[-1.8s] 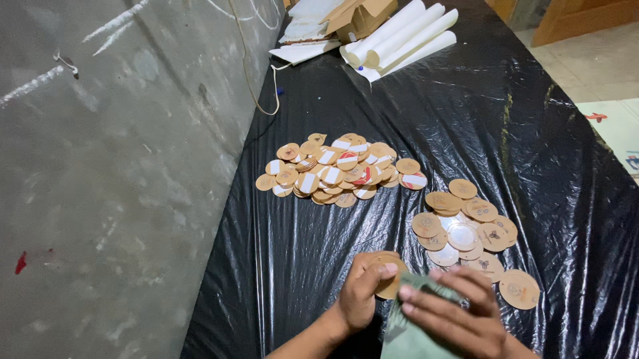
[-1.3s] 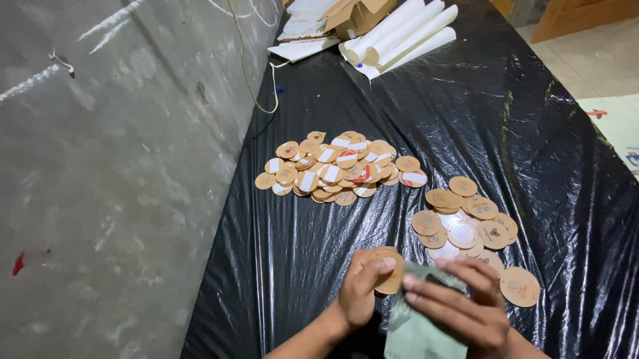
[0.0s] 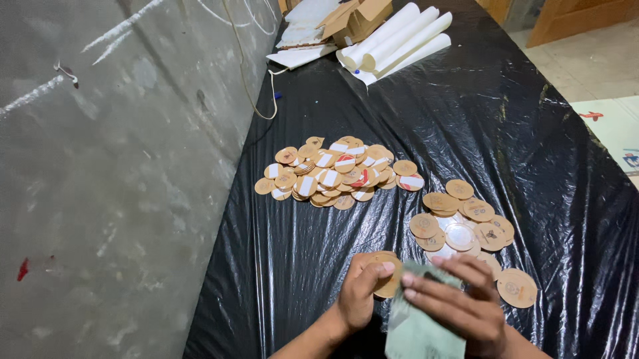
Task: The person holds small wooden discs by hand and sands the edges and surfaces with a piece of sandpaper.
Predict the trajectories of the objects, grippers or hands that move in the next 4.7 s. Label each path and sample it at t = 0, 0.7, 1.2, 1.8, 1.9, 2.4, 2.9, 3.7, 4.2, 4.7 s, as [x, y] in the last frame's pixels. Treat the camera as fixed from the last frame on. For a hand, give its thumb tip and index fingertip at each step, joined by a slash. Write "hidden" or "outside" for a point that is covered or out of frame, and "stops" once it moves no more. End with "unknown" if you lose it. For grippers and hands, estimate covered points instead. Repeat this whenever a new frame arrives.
round brown wooden disc: [383, 274] [382, 274] [383, 272] [380, 273] [380, 273] [381, 274] [379, 272] [382, 271] [392, 259] [390, 251]
green-backed sandpaper piece: [427, 311] [422, 317] [422, 318] [420, 313] [421, 313] [422, 310] [419, 309] [428, 301] [441, 288] [444, 286]
left hand: [391, 265]/[380, 284] [391, 265]/[382, 285] [390, 261]/[381, 284] [391, 264]/[381, 283] [390, 264]/[376, 281] [392, 266]/[379, 280] [389, 263]/[378, 280] [389, 261]/[379, 279] [398, 253]/[383, 251] [407, 267]/[390, 234]
right hand: outside/[408, 293] [407, 313]/[402, 299] [432, 335]/[398, 298] [418, 347]/[400, 298] [427, 334]/[400, 295] [433, 324]/[403, 290] [428, 338]/[400, 294] [432, 298]/[409, 274] [444, 287]/[425, 258] [452, 288]/[429, 257]

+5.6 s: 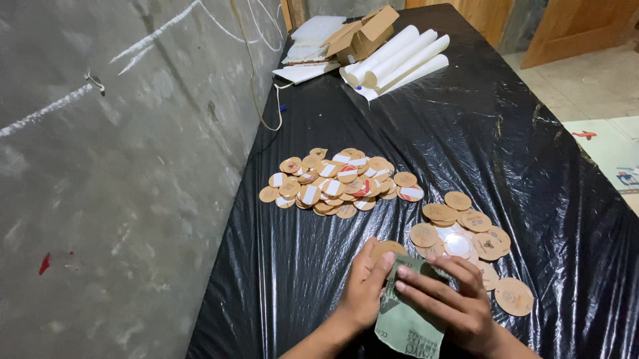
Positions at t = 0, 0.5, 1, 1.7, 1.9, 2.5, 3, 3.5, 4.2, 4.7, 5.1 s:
green-backed sandpaper piece: [414, 305] [418, 298] [420, 292] [416, 302] [446, 262] [417, 291] [419, 287] [415, 288] [414, 296] stops
left hand: [389, 254]/[398, 251] [387, 256]/[398, 249] [394, 255]/[399, 253] [391, 253]/[396, 253] [389, 253]/[390, 257] [388, 252]/[391, 256] [387, 254]/[391, 245] [386, 251]/[389, 253] [386, 251]/[386, 258] [385, 252]/[387, 243] [385, 252]/[387, 252]
right hand: [426, 312]/[399, 284] [421, 296]/[406, 272] [426, 293]/[410, 268] [415, 297]/[403, 278] [438, 273]/[436, 237] [425, 295]/[403, 269] [426, 290]/[406, 263] [421, 286]/[403, 263] [421, 299]/[400, 276] [423, 300]/[402, 272] [430, 310]/[400, 278]

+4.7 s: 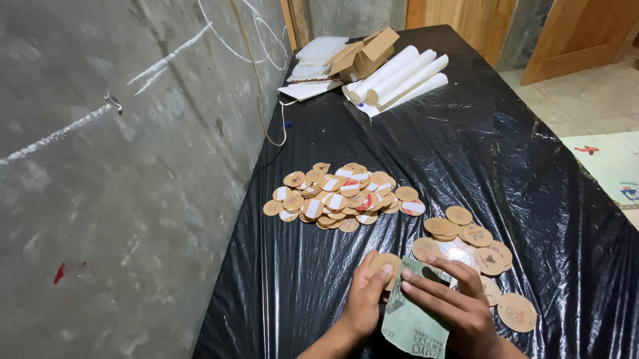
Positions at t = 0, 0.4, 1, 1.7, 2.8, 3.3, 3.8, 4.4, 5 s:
green-backed sandpaper piece: [417, 307] [416, 309] [421, 308] [419, 309] [424, 299] [428, 299] [423, 302] stops
left hand: [387, 266]/[389, 257] [387, 266]/[389, 266] [387, 265]/[389, 270] [388, 268]/[391, 265] [394, 273]/[397, 267] [394, 267]/[395, 275] [397, 273]/[399, 273] [392, 270]/[394, 274] [392, 269]/[392, 276]
right hand: [425, 313]/[403, 285] [432, 323]/[402, 291] [425, 305]/[406, 282] [418, 313]/[404, 285] [437, 302]/[411, 276] [435, 298]/[413, 275] [435, 309]/[411, 279] [418, 313]/[405, 288] [426, 309]/[408, 285]

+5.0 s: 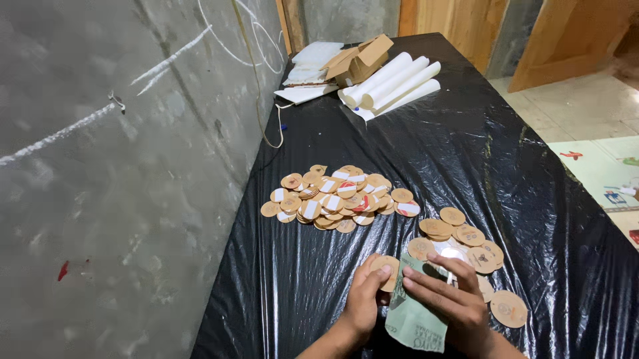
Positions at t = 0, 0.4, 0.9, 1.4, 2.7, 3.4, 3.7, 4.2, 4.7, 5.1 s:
left hand: [389, 267]/[389, 275] [386, 270]/[380, 255] [388, 269]/[386, 273] [385, 267]/[385, 256] [387, 267]/[386, 270] [385, 269]/[388, 272] [377, 269]/[374, 256] stops
right hand: [423, 305]/[406, 281] [423, 304]/[406, 278] [418, 309]/[402, 284] [429, 301]/[407, 278] [422, 297]/[405, 276] [432, 303]/[402, 277] [419, 310]/[393, 287] [410, 306]/[392, 287] [414, 306]/[393, 289] [413, 298]/[398, 282]

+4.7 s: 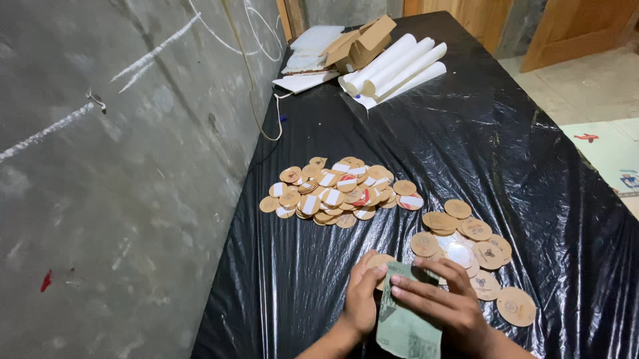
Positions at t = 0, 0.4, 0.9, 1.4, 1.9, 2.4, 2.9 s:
round brown wooden disc: [382, 272] [381, 271] [383, 273] [384, 273] [381, 270] [385, 261] [389, 260]
green-backed sandpaper piece: [410, 309] [413, 305] [421, 297] [420, 299] [420, 302] [465, 239] [466, 253]
left hand: [380, 267]/[380, 253] [379, 268]/[376, 252] [385, 267]/[383, 274] [388, 267]/[385, 274] [380, 267]/[376, 250] [389, 259]/[380, 259] [394, 262]/[386, 265]
right hand: [416, 309]/[394, 291] [415, 300]/[399, 283] [422, 295]/[407, 273] [425, 299]/[406, 277] [415, 302]/[405, 278] [453, 248]/[452, 248] [445, 260]/[438, 239]

